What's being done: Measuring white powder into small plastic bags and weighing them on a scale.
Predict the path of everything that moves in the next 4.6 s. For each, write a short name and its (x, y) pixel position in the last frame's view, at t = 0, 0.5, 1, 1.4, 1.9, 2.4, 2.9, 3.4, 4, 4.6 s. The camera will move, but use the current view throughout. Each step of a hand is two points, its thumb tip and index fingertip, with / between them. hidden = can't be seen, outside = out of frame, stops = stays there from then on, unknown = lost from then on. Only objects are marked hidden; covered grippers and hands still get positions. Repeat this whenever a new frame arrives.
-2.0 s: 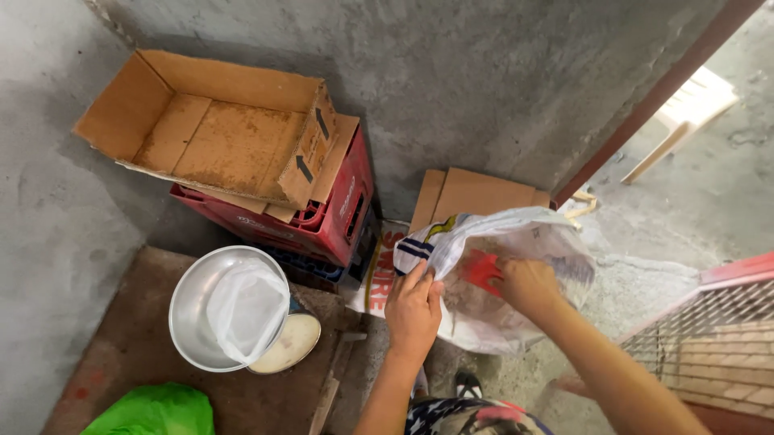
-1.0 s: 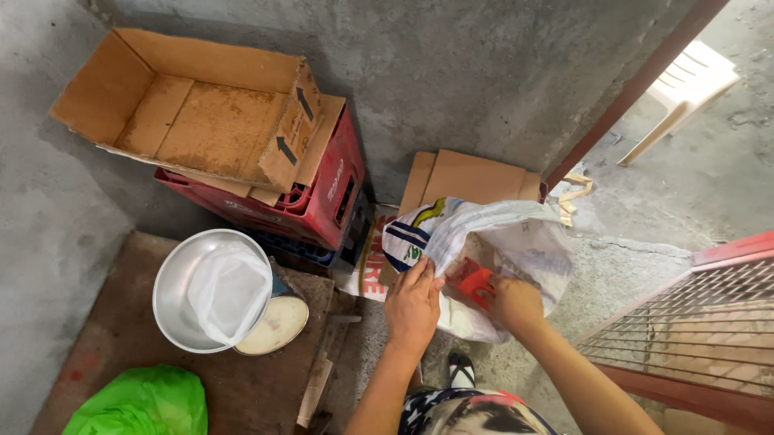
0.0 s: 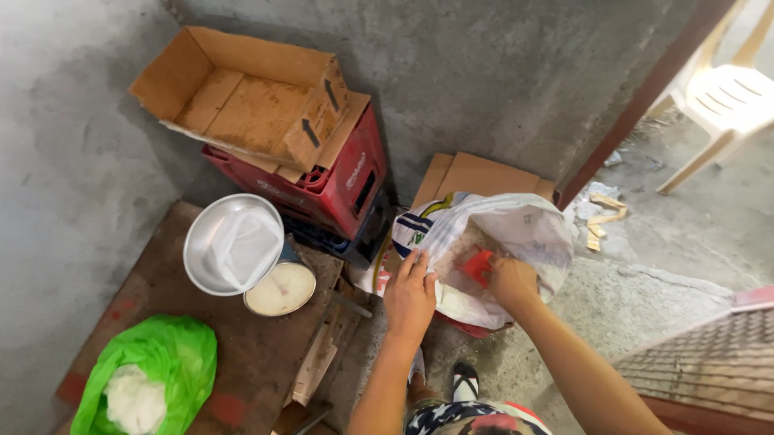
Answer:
red plastic scoop: (479, 268) (492, 281) (397, 266) (259, 255) (228, 247) (404, 255) (517, 288) (452, 268) (471, 253) (481, 269)
white woven sack of powder: (487, 260) (486, 254) (470, 261) (470, 261) (470, 261) (470, 261) (470, 261) (482, 259) (472, 256) (459, 253)
left hand: (433, 274)/(424, 253) (422, 270)/(413, 252) (278, 260)/(267, 243) (238, 274)/(229, 251) (224, 271)/(213, 246) (239, 282)/(223, 265) (411, 292)/(387, 271) (424, 281)/(420, 275) (408, 270)/(404, 271) (404, 276)/(400, 275)
right hand: (491, 274)/(497, 271) (508, 291)/(520, 277) (421, 275)/(439, 262) (272, 262)/(281, 246) (250, 250)/(251, 245) (427, 247)/(430, 257) (530, 288)/(546, 289) (463, 272)/(473, 267) (480, 265)/(475, 258) (484, 272)/(494, 266)

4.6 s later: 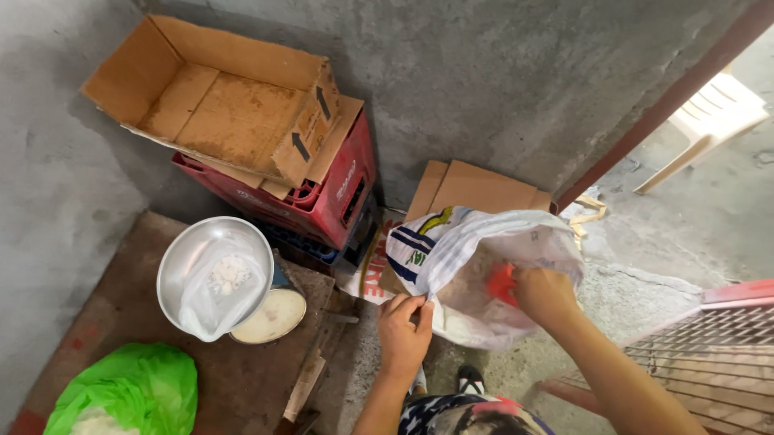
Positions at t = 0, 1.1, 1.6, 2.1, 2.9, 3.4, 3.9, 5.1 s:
red plastic scoop: (503, 284) (491, 291) (487, 285) (533, 320) (288, 312) (239, 295) (383, 302) (484, 275)
white woven sack of powder: (490, 275) (486, 277) (492, 279) (515, 277) (504, 290) (504, 290) (504, 290) (506, 280)
left hand: (432, 303)/(427, 301) (434, 304)/(430, 300) (438, 304)/(433, 299) (443, 307)/(437, 295) (240, 327)/(224, 307) (220, 325)/(204, 303) (287, 342)/(271, 325) (446, 320)/(445, 295)
right hand: (507, 288)/(517, 281) (500, 300)/(507, 291) (493, 293)/(503, 277) (566, 342)/(576, 331) (310, 322)/(319, 296) (262, 297)/(265, 291) (411, 324)/(426, 310) (501, 286)/(505, 287)

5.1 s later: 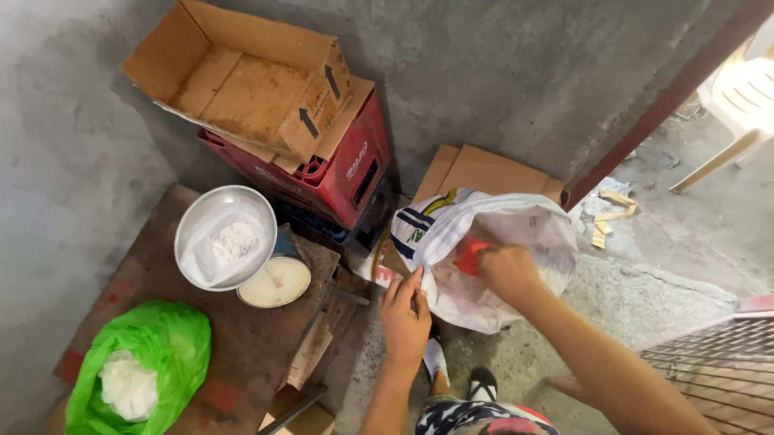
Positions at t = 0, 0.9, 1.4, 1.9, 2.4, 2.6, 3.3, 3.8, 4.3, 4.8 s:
red plastic scoop: (472, 256) (469, 266) (504, 288) (469, 297) (266, 269) (241, 252) (301, 261) (497, 288) (433, 271) (453, 301)
white woven sack of powder: (487, 259) (485, 255) (488, 255) (489, 257) (489, 257) (489, 257) (489, 257) (489, 257) (484, 265) (466, 263)
left hand: (422, 292)/(421, 267) (421, 288)/(420, 262) (420, 293)/(418, 267) (347, 321)/(337, 299) (230, 288)/(207, 265) (234, 277)/(217, 254) (194, 287)/(172, 267) (374, 290)/(364, 270) (410, 274)/(406, 277) (412, 278)/(412, 281)
right hand: (488, 268)/(492, 269) (473, 272)/(485, 266) (526, 302)/(537, 289) (503, 307)/(517, 289) (273, 274)/(296, 253) (244, 257)/(261, 240) (322, 276)/(346, 257) (510, 303)/(532, 292) (450, 279)/(449, 279) (457, 295)/(465, 294)

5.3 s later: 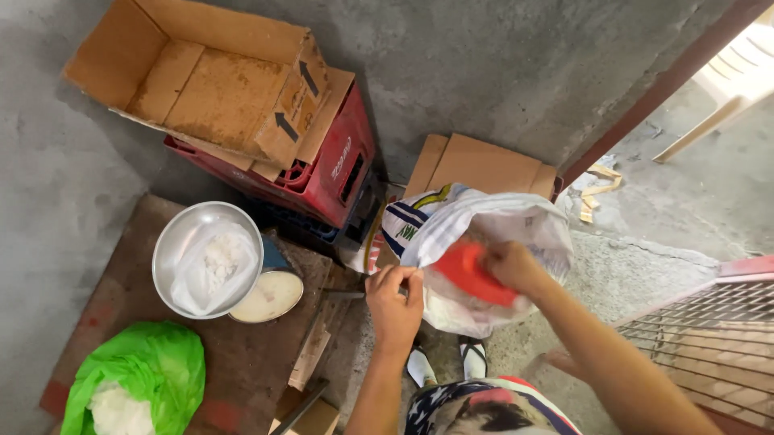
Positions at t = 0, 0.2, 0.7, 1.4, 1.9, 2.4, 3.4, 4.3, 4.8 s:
red plastic scoop: (469, 271) (462, 269) (481, 285) (453, 267) (460, 289) (455, 274) (453, 289) (199, 269) (266, 292)
white woven sack of powder: (483, 259) (480, 260) (474, 253) (471, 255) (466, 256) (469, 258) (480, 266) stops
left hand: (419, 272)/(416, 275) (414, 269)/(411, 272) (411, 275)/(406, 274) (406, 274)/(402, 274) (412, 278)/(407, 276) (412, 276)/(407, 275) (336, 312)/(331, 308) (200, 299)/(184, 273) (187, 324)/(161, 306)
right hand: (485, 251)/(487, 258) (474, 271)/(483, 269) (489, 287)/(503, 286) (467, 277)/(476, 274) (469, 292)/(480, 289) (463, 279)/(475, 276) (497, 295)/(504, 276) (224, 278)/(230, 273) (288, 304)/(307, 281)

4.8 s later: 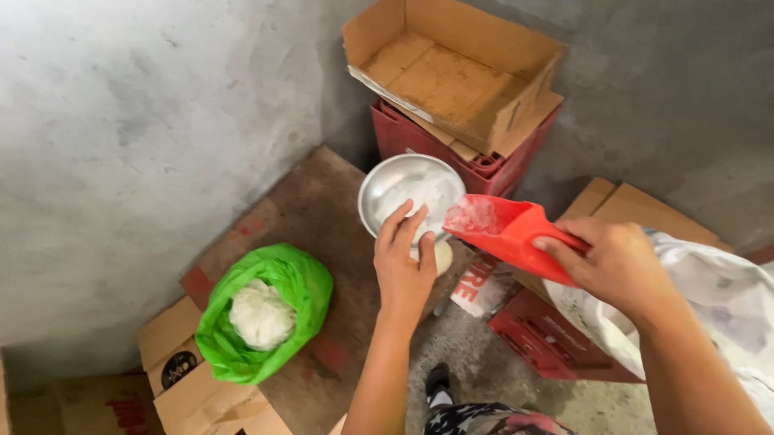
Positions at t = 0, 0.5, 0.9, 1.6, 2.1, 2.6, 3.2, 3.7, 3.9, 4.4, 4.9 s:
red plastic scoop: (508, 233) (773, 312) (666, 314) (615, 305) (607, 300) (623, 315) (626, 302) (722, 327) (762, 303) (554, 262) (450, 205)
white woven sack of powder: (677, 308) (677, 308) (689, 302) (659, 287) (663, 290) (651, 283) (658, 290) (708, 293) (690, 302) stops
left hand: (428, 235)/(422, 210) (600, 277)/(600, 255) (622, 293)/(624, 274) (597, 275)/(603, 263) (600, 275)/(607, 263) (600, 279)/(609, 266) (604, 281)/(610, 268) (623, 284)/(624, 271) (626, 290)/(625, 273) (447, 265)/(441, 244) (410, 233)/(407, 210)
right hand: (539, 247)/(553, 236) outside (685, 315)/(695, 319) (632, 316)/(640, 320) (619, 314)/(644, 322) (631, 324)/(647, 328) (638, 312)/(648, 311) outside outside (593, 274)/(602, 262) (465, 215)/(474, 215)

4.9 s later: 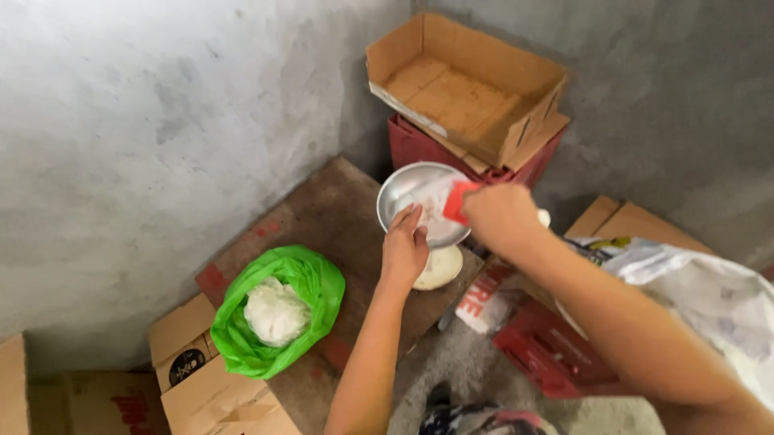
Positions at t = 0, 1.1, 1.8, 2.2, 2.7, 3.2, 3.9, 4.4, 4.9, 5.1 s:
red plastic scoop: (461, 202) (754, 331) (600, 310) (626, 309) (616, 318) (622, 320) (615, 328) (625, 322) (707, 356) (701, 350)
white woven sack of powder: (683, 308) (683, 308) (693, 311) (674, 303) (672, 303) (668, 302) (662, 298) (665, 302) (716, 316) (713, 317)
left hand: (420, 228)/(418, 207) (596, 283)/(594, 259) (614, 301)/(617, 289) (600, 297)/(604, 285) (599, 296)/(602, 284) (597, 295)/(602, 284) (602, 297)/(606, 286) (601, 297)/(605, 285) (624, 303)/(629, 289) (613, 313)/(619, 298)
right hand: (475, 213)/(484, 214) outside (614, 318)/(623, 325) (641, 319)/(645, 324) (627, 327)/(641, 334) (630, 330)/(643, 336) (625, 337)/(639, 342) (635, 330)/(649, 336) (745, 389)/(756, 387) (756, 385)/(762, 376)

